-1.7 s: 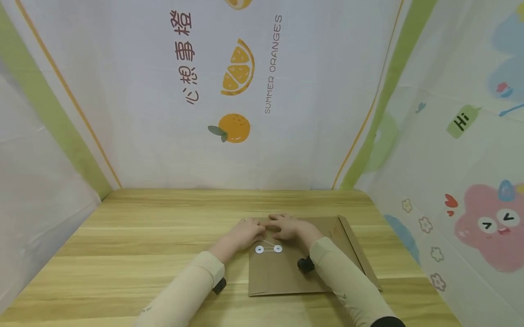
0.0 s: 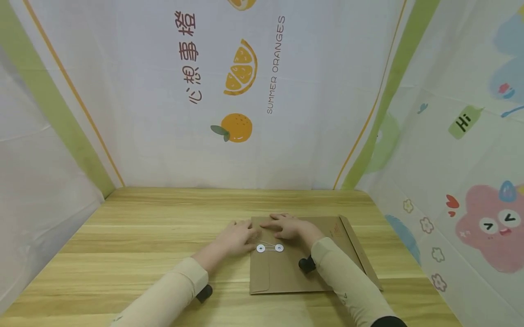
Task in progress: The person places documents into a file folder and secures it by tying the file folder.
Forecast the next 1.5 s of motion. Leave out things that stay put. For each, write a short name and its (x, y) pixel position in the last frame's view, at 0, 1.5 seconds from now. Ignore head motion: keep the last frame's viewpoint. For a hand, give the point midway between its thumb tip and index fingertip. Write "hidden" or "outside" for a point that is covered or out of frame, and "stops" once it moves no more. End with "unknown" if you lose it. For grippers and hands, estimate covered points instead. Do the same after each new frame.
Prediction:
white closure string of the file folder: (264, 243) (274, 253)
left hand: (254, 240) (275, 268)

